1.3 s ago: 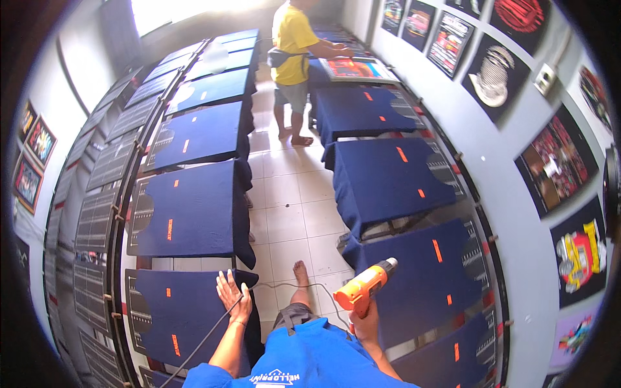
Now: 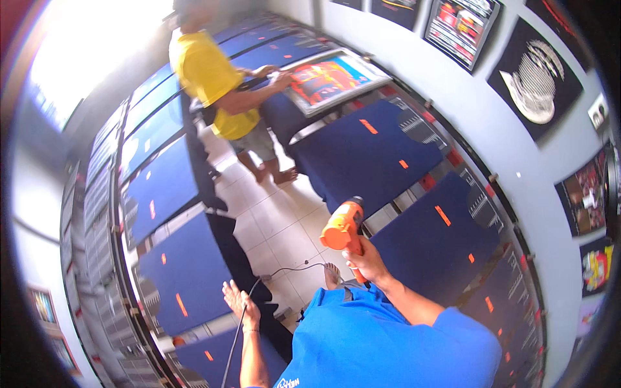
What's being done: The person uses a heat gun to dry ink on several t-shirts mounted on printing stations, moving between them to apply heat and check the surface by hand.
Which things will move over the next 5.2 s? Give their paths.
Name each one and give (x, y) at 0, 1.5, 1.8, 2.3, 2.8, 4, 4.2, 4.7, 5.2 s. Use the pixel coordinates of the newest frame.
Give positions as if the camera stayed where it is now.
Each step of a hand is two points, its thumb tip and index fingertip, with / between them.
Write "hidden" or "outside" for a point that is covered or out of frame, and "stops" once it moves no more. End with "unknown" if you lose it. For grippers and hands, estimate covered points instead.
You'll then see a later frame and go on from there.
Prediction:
orange corded heat gun: (344, 229) (461, 206) (463, 205) (459, 205) (460, 207) (468, 218) (470, 221) (470, 222) (402, 158)
left hand: (243, 292)/(231, 281) (208, 223)/(206, 219) (215, 222)/(213, 221) (216, 224)/(211, 226) (217, 215)/(216, 218) (218, 216)/(215, 217) (218, 215)/(216, 217) (213, 222)/(211, 227) (204, 192)/(204, 203)
right hand: (345, 253)/(347, 244) (456, 219)/(452, 222) (456, 218)/(452, 220) (451, 219)/(449, 222) (450, 221)/(448, 225) (457, 232)/(455, 237) (460, 235)/(458, 239) (461, 234)/(458, 238) (397, 173)/(395, 178)

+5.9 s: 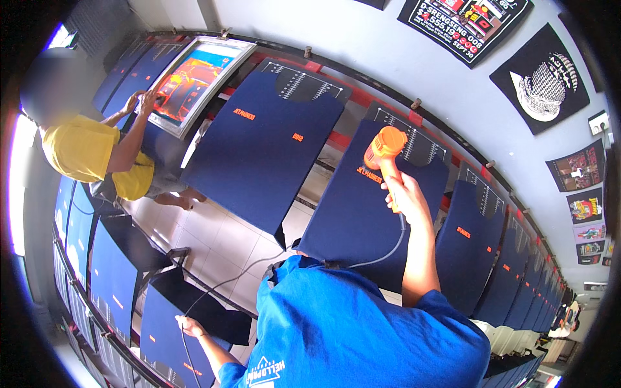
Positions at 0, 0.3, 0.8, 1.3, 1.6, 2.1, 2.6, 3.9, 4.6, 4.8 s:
orange corded heat gun: (386, 152) (381, 155) (379, 153) (384, 156) (386, 158) (393, 162) (398, 166) (320, 157) (222, 86) (224, 83)
left hand: (175, 313)/(180, 313) (176, 317)/(184, 321) (175, 318)/(185, 322) (178, 314)/(186, 319) (176, 318)/(184, 320) (176, 317)/(185, 320) (176, 317)/(185, 320) (172, 313)/(182, 317) (132, 306)/(142, 303) (140, 312)/(151, 314)
right hand: (388, 176)/(384, 177) (385, 179)/(381, 178) (381, 180)/(379, 180) (385, 184)/(384, 182) (388, 184)/(386, 182) (393, 189)/(392, 186) (399, 193)/(397, 190) (331, 200)/(325, 181) (227, 107)/(233, 114) (229, 103)/(234, 111)

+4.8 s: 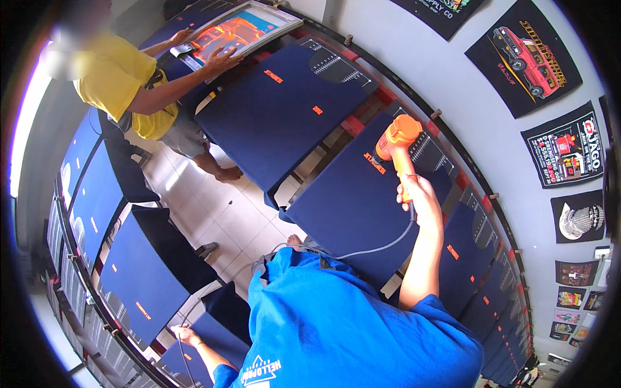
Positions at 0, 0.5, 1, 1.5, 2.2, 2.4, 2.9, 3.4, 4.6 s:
orange corded heat gun: (399, 142) (388, 136) (388, 133) (393, 139) (400, 146) (402, 147) (404, 153) (409, 157) (406, 170)
left hand: (169, 325)/(181, 325) (172, 309)/(186, 319) (169, 310)/(183, 316) (172, 308)/(188, 316) (177, 305)/(193, 315) (177, 306)/(192, 314) (177, 306)/(193, 316) (177, 305)/(193, 316) (192, 305)/(196, 307)
right hand: (404, 174)/(399, 181) (394, 169)/(392, 177) (392, 168)/(388, 174) (398, 172)/(394, 178) (403, 180)/(400, 186) (404, 182)/(402, 187) (409, 187)/(406, 192) (410, 191)/(407, 195) (393, 220)/(395, 185)

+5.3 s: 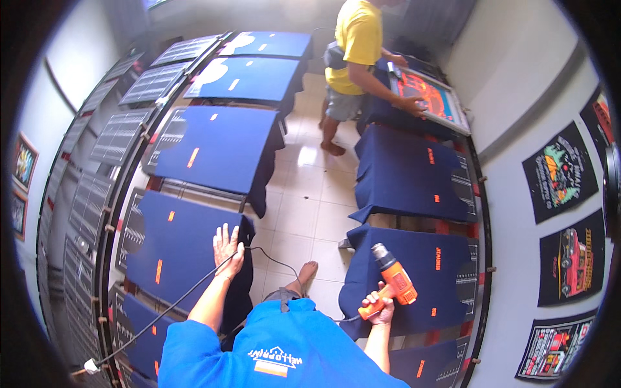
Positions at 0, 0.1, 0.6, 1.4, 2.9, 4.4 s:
orange corded heat gun: (393, 279) (395, 280) (396, 278) (397, 282) (397, 280) (446, 125)
left hand: (241, 245)/(235, 227) (240, 252)/(234, 233) (242, 252)/(235, 233) (232, 270)/(230, 253) (241, 292)/(233, 271) (268, 128)/(265, 120)
right hand: (385, 299)/(381, 283) (387, 300)/(383, 283) (391, 295)/(385, 281) (393, 297)/(388, 280) (390, 296)/(386, 280) (439, 132)/(440, 136)

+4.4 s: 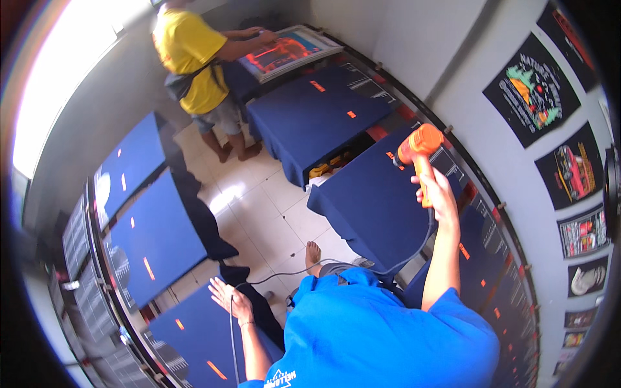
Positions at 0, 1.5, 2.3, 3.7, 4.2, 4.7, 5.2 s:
orange corded heat gun: (419, 148) (410, 134) (410, 136) (418, 144) (419, 146) (423, 149) (425, 153)
left hand: (228, 289)/(215, 280) (207, 273)/(210, 280) (208, 267)/(212, 277) (208, 267)/(214, 276) (206, 270)/(211, 278) (205, 271)/(209, 281) (210, 269)/(215, 276)
right hand: (420, 172)/(416, 165) (408, 152)/(406, 152) (408, 155)/(406, 154) (417, 162)/(414, 162) (419, 165)/(416, 165) (422, 168)/(420, 167) (426, 172)/(423, 171)

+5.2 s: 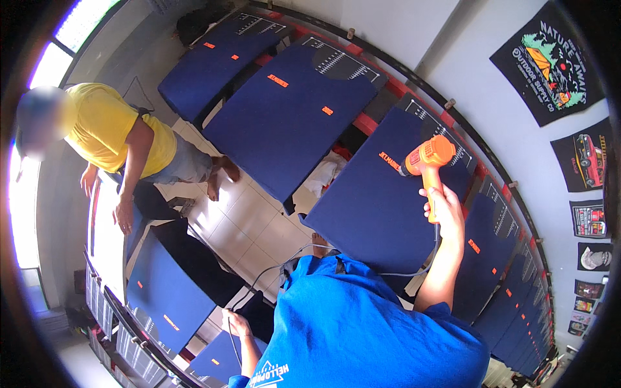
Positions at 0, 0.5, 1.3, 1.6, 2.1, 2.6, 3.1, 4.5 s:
orange corded heat gun: (429, 160) (393, 147) (272, 47) (267, 47) (269, 46) (267, 46) (270, 47) (278, 52)
left hand: (224, 310)/(230, 311) (228, 309)/(234, 310) (221, 314)/(230, 316) (210, 326)/(217, 324) (209, 326)/(214, 319) (212, 327)/(217, 321) stops
right hand: (431, 189)/(427, 182) (400, 185)/(393, 170) (288, 58)/(294, 69) (280, 61)/(286, 71) (279, 63)/(283, 73) (277, 63)/(281, 72) (279, 66)/(284, 74) (290, 71)/(295, 79)

